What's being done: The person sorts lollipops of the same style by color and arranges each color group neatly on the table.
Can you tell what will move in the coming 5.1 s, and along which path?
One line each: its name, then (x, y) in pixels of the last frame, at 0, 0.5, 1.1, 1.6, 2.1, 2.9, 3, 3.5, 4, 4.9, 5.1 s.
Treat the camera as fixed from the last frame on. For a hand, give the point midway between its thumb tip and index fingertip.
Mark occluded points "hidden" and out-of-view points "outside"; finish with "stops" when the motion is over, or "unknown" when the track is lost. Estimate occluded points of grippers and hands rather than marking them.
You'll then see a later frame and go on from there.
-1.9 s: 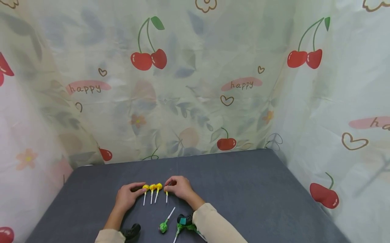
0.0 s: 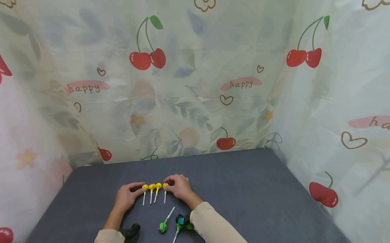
right hand: (166, 183) (165, 182) (165, 181) (161, 181) (160, 183) (161, 181) (161, 181) (167, 176) (180, 178) (198, 200) (198, 204)

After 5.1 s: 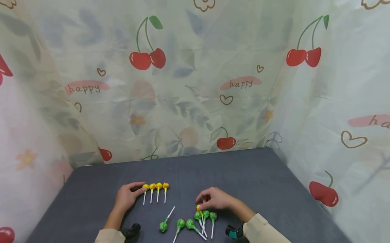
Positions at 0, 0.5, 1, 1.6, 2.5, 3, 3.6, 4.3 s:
yellow lollipop: (199, 209) (200, 208) (198, 196) (191, 178) (176, 185) (173, 187) stops
right hand: (198, 203) (199, 204) (197, 192) (191, 174) (176, 181) (174, 181) stops

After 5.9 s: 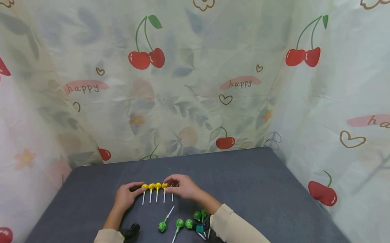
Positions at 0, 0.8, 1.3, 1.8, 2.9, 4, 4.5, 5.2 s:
green lollipop: (163, 225) (163, 225) (162, 226) (164, 225) (182, 194) (193, 183) stops
right hand: (166, 184) (159, 212) (161, 222) (164, 225) (181, 192) (190, 180) stops

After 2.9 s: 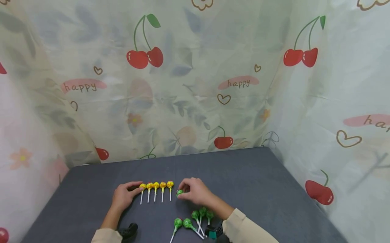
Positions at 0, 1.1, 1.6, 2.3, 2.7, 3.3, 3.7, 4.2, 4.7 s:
green lollipop: (180, 194) (191, 183) (190, 182) (190, 182) (190, 182) (190, 182) (192, 183) stops
right hand: (179, 191) (188, 179) (188, 178) (189, 180) (189, 180) (189, 179) stops

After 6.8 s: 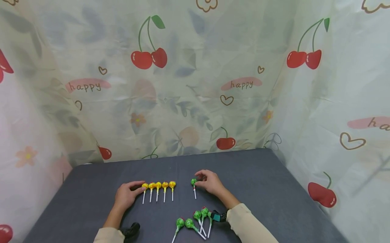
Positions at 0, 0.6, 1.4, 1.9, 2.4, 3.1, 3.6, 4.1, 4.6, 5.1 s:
green lollipop: (197, 216) (197, 216) (197, 216) (197, 215) (197, 213) (198, 195) (203, 184) (204, 183) (201, 183) (200, 183)
right hand: (195, 177) (196, 185) (194, 206) (194, 212) (194, 209) (196, 190) (201, 180) stops

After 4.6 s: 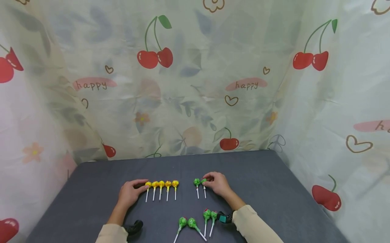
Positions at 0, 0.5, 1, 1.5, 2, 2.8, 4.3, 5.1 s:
right hand: (203, 179) (203, 178) (202, 178) (202, 178) (202, 178) (202, 178) (204, 194) (205, 209)

